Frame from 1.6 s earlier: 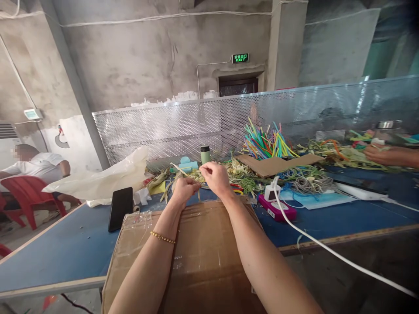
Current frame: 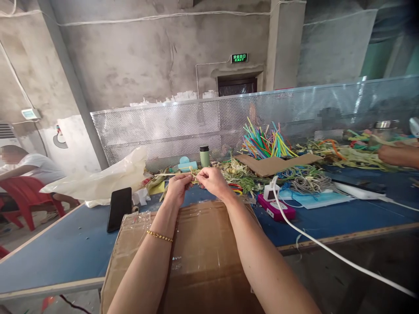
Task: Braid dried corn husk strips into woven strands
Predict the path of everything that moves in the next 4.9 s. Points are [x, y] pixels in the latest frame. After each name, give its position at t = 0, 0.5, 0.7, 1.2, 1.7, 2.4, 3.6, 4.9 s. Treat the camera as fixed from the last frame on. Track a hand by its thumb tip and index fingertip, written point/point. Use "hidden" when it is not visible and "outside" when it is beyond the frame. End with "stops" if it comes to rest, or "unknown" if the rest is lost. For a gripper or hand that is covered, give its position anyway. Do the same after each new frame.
pale corn husk strip braid: [194, 176] [193, 175] [193, 175] [193, 175] [193, 176] [187, 176] [192, 182] [202, 183]
left hand: [195, 177]/[193, 177] [194, 175]/[193, 176] [195, 175]/[194, 176] [194, 177]/[193, 178] [197, 178]/[195, 179] [187, 175]/[187, 176] [197, 178]/[195, 180] [202, 186]/[203, 185]
right hand: [198, 177]/[198, 182] [197, 174]/[196, 180] [191, 175]/[194, 180] [199, 176]/[195, 175] [194, 176]/[193, 177] [201, 175]/[197, 174] [201, 216]/[198, 219] [206, 181]/[204, 187]

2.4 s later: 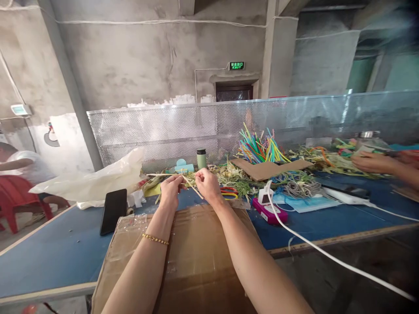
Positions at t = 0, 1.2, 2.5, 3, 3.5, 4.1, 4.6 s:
pale corn husk strip braid: [184, 178] [189, 184] [199, 186] [195, 191] [191, 192] [194, 189] [196, 187]
left hand: [184, 177]/[184, 179] [194, 181]/[192, 182] [199, 189]/[200, 188] [194, 194]/[196, 194] [194, 196]/[194, 195] unknown
right hand: [198, 178]/[194, 177] [198, 219]/[194, 221] [203, 184]/[200, 189] [200, 189]/[197, 193] [196, 188]/[194, 187] [197, 189]/[194, 191] [199, 189]/[196, 191]

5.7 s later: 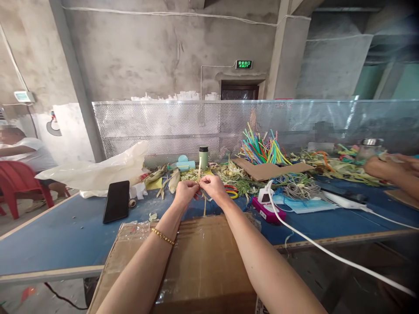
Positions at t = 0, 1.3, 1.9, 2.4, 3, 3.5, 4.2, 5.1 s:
left hand: [199, 188]/[202, 188] [197, 184]/[201, 188] [199, 186]/[200, 193] [206, 182]/[203, 185] [205, 187]/[203, 185] [203, 181]/[201, 183] stops
right hand: [202, 184]/[199, 186] [204, 179]/[202, 179] [200, 178]/[201, 183] [204, 177]/[205, 178] stops

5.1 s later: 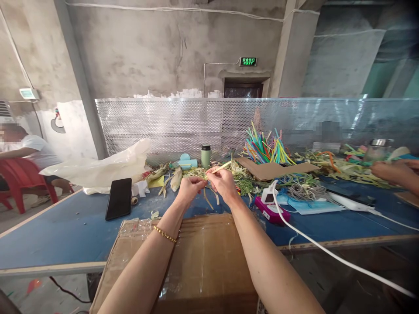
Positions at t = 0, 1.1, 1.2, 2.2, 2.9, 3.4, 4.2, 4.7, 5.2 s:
pale corn husk strip braid: [206, 180] [203, 182] [202, 182] [203, 179] [197, 179] [199, 179] [190, 179] stops
left hand: [208, 182]/[207, 185] [207, 187]/[204, 185] [206, 186]/[204, 184] [208, 179]/[205, 182] [199, 175]/[197, 176] [201, 175]/[197, 175] [190, 172]/[187, 172] [195, 172]/[192, 172] [201, 178]/[198, 177]
right hand: [207, 174]/[207, 174] [203, 177]/[203, 178] [203, 176]/[203, 179] [207, 173]/[203, 173] [201, 179]/[196, 178] [202, 179]/[198, 178] [195, 183]/[187, 180] [193, 182]/[189, 181] [198, 178]/[196, 183]

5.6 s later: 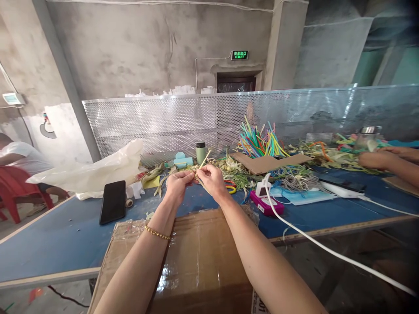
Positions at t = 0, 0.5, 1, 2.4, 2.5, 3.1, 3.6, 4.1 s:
pale corn husk strip braid: [196, 174] [190, 176] [189, 180] [193, 177] [193, 177] stops
right hand: [198, 171]/[199, 174] [196, 176]/[190, 175] [192, 179]/[191, 182] [197, 177]/[196, 178] [197, 176]/[196, 177] [200, 173]/[201, 176] [199, 172]/[201, 175] [198, 175]/[199, 176]

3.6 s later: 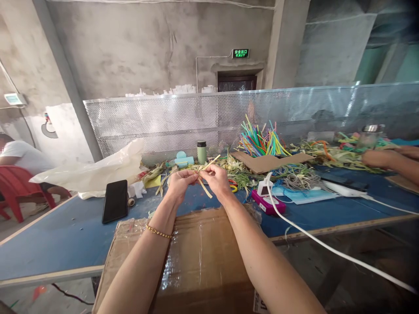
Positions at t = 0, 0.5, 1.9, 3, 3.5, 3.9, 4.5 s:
pale corn husk strip braid: [198, 174] [198, 175] [196, 181] [191, 179] [193, 181] stops
left hand: [201, 176]/[198, 176] [201, 175]/[199, 175] [198, 180]/[196, 184] stops
right hand: [201, 172]/[203, 175] [200, 175]/[200, 176] [199, 182]/[203, 189] [199, 183]/[197, 174] [195, 183]/[195, 183] [198, 181]/[201, 186] [201, 188]/[198, 183]

